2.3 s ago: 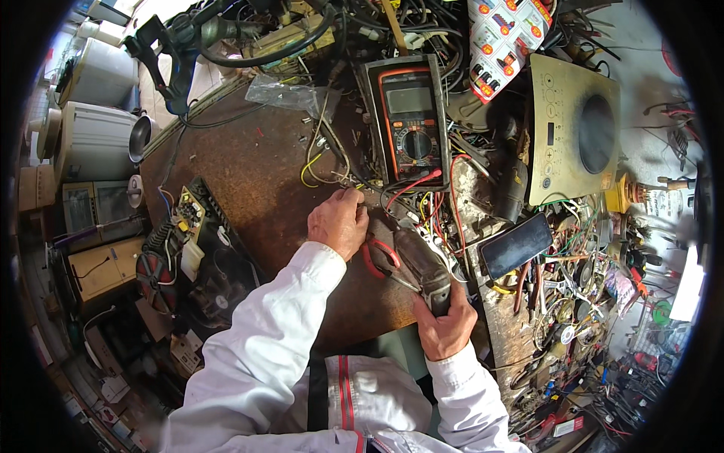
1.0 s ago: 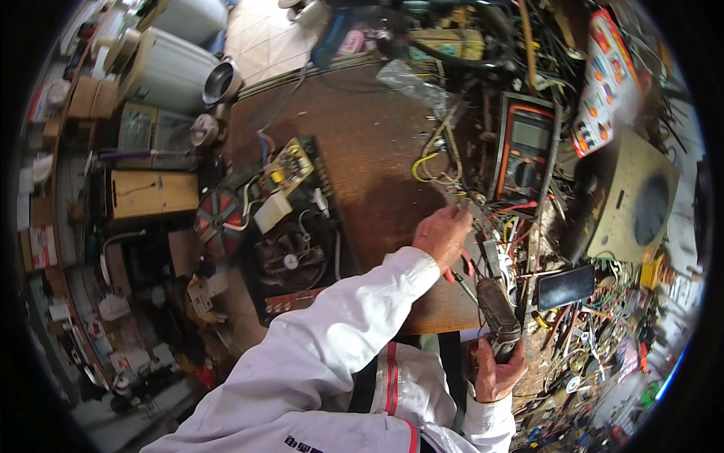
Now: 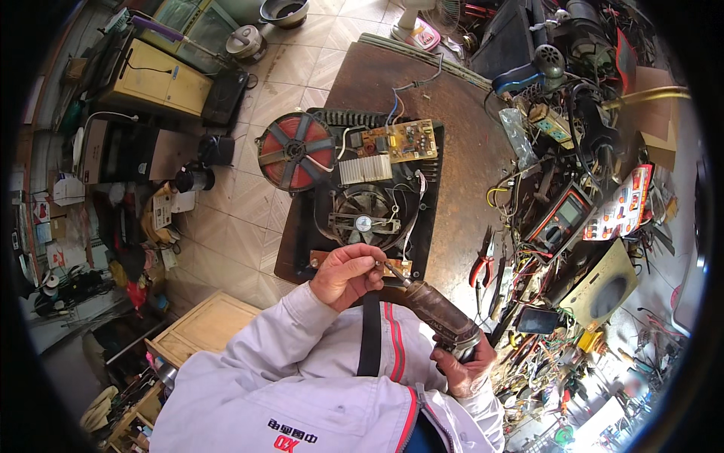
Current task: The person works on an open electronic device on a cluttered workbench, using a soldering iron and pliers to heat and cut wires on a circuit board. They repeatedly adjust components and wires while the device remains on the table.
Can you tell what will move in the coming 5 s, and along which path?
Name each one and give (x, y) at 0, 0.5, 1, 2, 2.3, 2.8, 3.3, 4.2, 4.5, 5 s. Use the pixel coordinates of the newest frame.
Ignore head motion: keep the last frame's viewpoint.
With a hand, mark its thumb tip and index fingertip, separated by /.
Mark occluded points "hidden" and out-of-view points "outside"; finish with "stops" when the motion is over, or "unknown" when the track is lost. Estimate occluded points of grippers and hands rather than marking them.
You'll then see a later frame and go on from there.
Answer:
worn brown electric screwdriver: (439, 314) (422, 312) (409, 317) (370, 312) (363, 287) (356, 267) (350, 256) (344, 252) stops
left hand: (365, 258)/(379, 255) (353, 253)/(365, 251) (342, 261)/(352, 259) (327, 245)/(336, 253) (331, 233)/(345, 235) (340, 241)/(352, 231) (338, 237)/(354, 232) (335, 254)/(353, 247) stops
right hand: (433, 350)/(447, 329) (416, 351)/(433, 320) (405, 357)/(426, 325) (377, 345)/(391, 312) (364, 321)/(379, 290) (358, 303)/(370, 271) (359, 292)/(368, 255) (357, 290)/(365, 249) stops

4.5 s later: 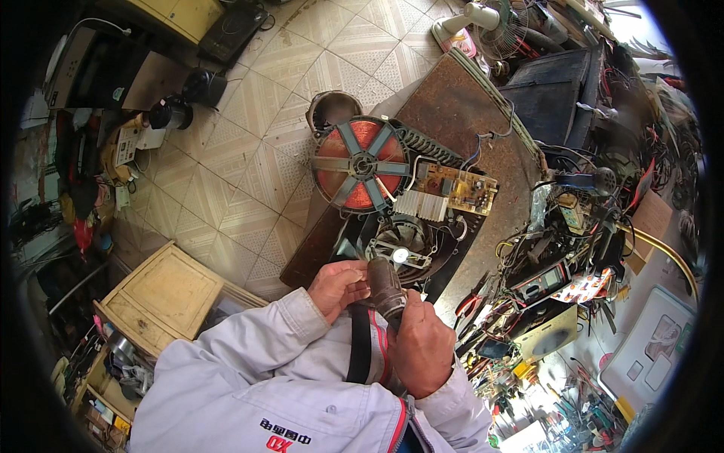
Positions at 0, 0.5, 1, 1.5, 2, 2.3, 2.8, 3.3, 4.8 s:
worn brown electric screwdriver: (386, 288) (384, 287) (385, 307) (467, 334) (473, 325) (475, 323) (476, 320) (473, 315) (488, 324)
left hand: (359, 274)/(374, 267) (364, 274)/(375, 268) (365, 270)/(380, 265) (356, 266)/(364, 259) (365, 268)/(367, 257) (369, 269)/(371, 257) (379, 277)/(384, 263) (392, 278)/(395, 265) (416, 262)/(417, 260)
right hand: (393, 327)/(411, 292) (394, 325)/(410, 293) (407, 309)/(405, 286) (438, 342)/(457, 322) (440, 328)/(458, 311) (442, 327)/(458, 310) (447, 324)/(468, 297) (454, 319)/(468, 299) (459, 328)/(473, 312)

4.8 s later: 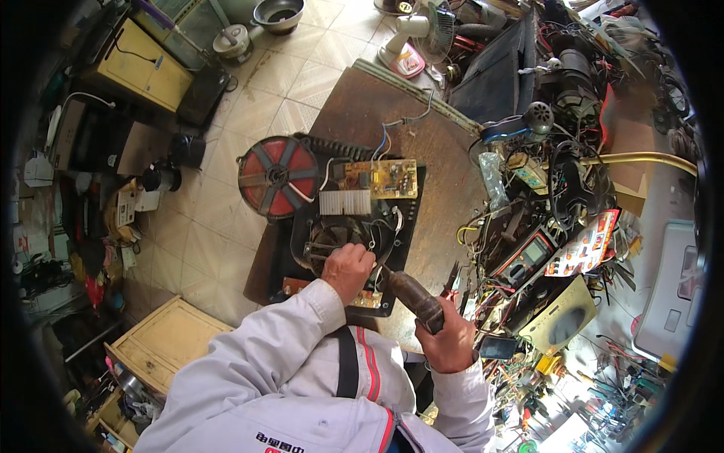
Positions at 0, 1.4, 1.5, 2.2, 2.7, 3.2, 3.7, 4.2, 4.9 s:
worn brown electric screwdriver: (416, 299) (428, 314) (426, 310) (404, 297) stops
round copper induction coil: (277, 177) (277, 177) (277, 177) (279, 182) (277, 182) (265, 174) (262, 165) (261, 171) (259, 171)
yellow circuit board with heatsink: (373, 181) (373, 181) (373, 181) (373, 181) (373, 181) (374, 184) (358, 186) (351, 200) (350, 197)
white ribbon cable: (395, 237) (395, 237) (395, 237) (393, 255) (383, 261) stops
left hand: (369, 264)/(368, 262) (327, 259)/(330, 250) (276, 236)/(275, 226) (255, 191)/(259, 182) (251, 191)/(257, 182) (238, 188)/(244, 174) (233, 183)/(240, 168) (233, 185)/(239, 172) (233, 187)/(238, 174)
right hand: (420, 321)/(432, 301) (411, 326)/(428, 311) (412, 294)/(424, 285) (415, 238)/(421, 240) (433, 263)/(447, 239) (406, 213)/(412, 172) (386, 208)/(392, 173) (380, 224)/(381, 192) (376, 224)/(379, 190)

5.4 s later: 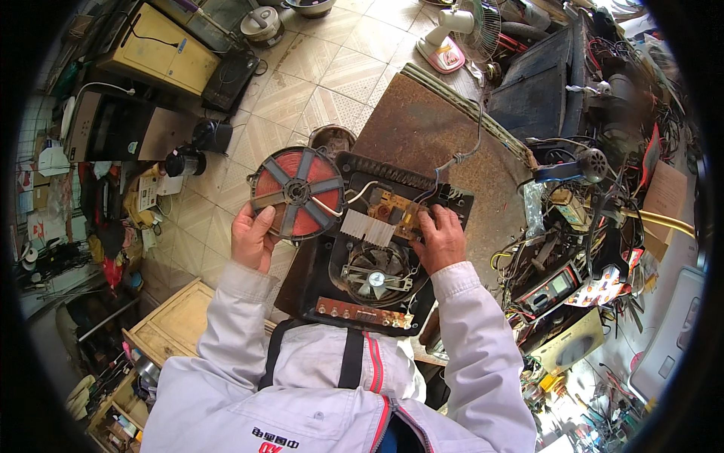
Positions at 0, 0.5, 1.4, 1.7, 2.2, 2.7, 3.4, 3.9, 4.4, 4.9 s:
dark power cord: (462, 156) (462, 156) (475, 148) (476, 155) (461, 158) (463, 159) (460, 150) stops
right hand: (416, 243)/(421, 212) (414, 242)/(419, 213) (454, 161)/(457, 156) (454, 173)/(461, 169) (442, 199)/(447, 187) (444, 202)/(449, 184) (448, 192)/(453, 176) (395, 236)/(401, 216) (382, 245)/(383, 218) (382, 246)/(381, 223)

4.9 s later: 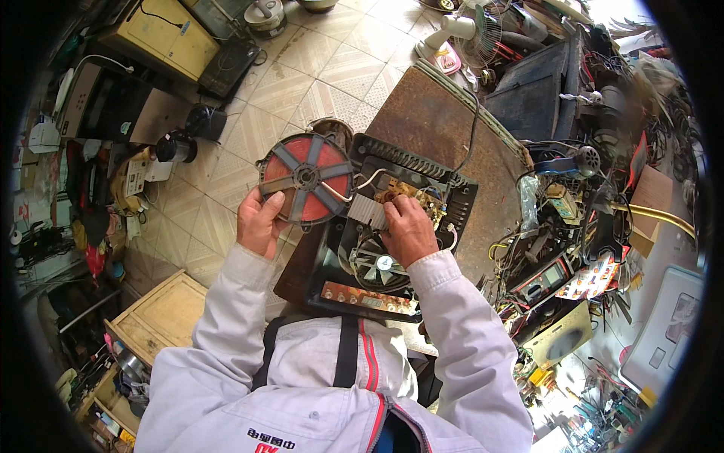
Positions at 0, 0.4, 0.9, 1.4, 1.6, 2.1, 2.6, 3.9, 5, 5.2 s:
round copper induction coil: (307, 178) (304, 178) (304, 182) (304, 183) (305, 184) (304, 185) (299, 185) (294, 192) (312, 230) (318, 233)
left hand: (279, 193)/(282, 180) (277, 195)/(282, 183) (276, 198)/(281, 186) (278, 199)/(283, 186) (278, 200)/(283, 188) (277, 201)/(281, 186) (269, 202)/(273, 187) (274, 212)/(277, 201) (300, 265)/(307, 270) (307, 272)/(315, 277)
right hand: (387, 233)/(387, 209) (383, 234)/(383, 208) (393, 223)/(389, 211) (393, 225)/(388, 211) (393, 226)/(389, 213) (390, 227)/(391, 210) (380, 226)/(385, 207) (436, 309)/(444, 304) (498, 234)/(502, 230) (494, 228)/(498, 225)

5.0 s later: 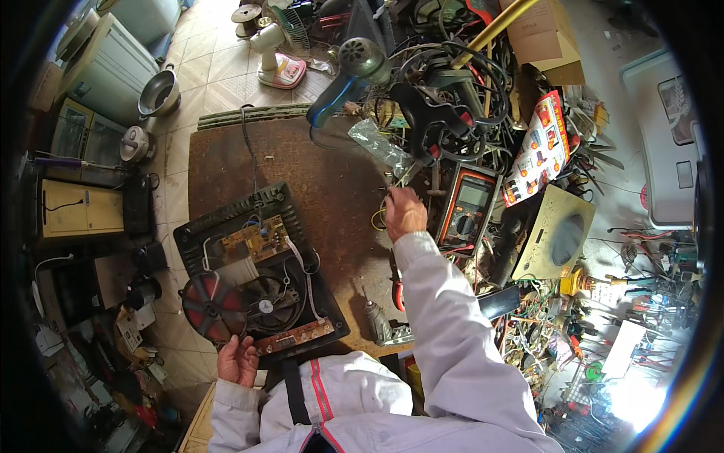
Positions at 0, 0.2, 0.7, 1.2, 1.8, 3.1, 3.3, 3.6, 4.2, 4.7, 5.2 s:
worn brown electric screwdriver: (380, 322) (380, 322) (380, 322) (380, 322) (385, 316) (337, 359) (330, 359) (331, 358) (328, 345) (288, 325) (267, 320)
left hand: (229, 336)/(238, 337) (234, 339)/(246, 339) (294, 342)/(298, 334) (311, 341)/(321, 339) (316, 341)/(322, 339) (257, 321)/(266, 321) (252, 318)/(262, 319) (251, 316)/(261, 318) (250, 312)/(260, 305) (263, 313)/(229, 264) (252, 317)/(231, 265)
right hand: (386, 198)/(390, 190) (384, 193)/(387, 187) (352, 271)/(356, 267) (326, 352)/(328, 340) (403, 344)/(401, 313) (342, 395)/(358, 363) (337, 395)/(350, 361) (335, 391)/(348, 363) (329, 380)/(339, 354) (297, 357)/(300, 324) (275, 347)/(278, 317)

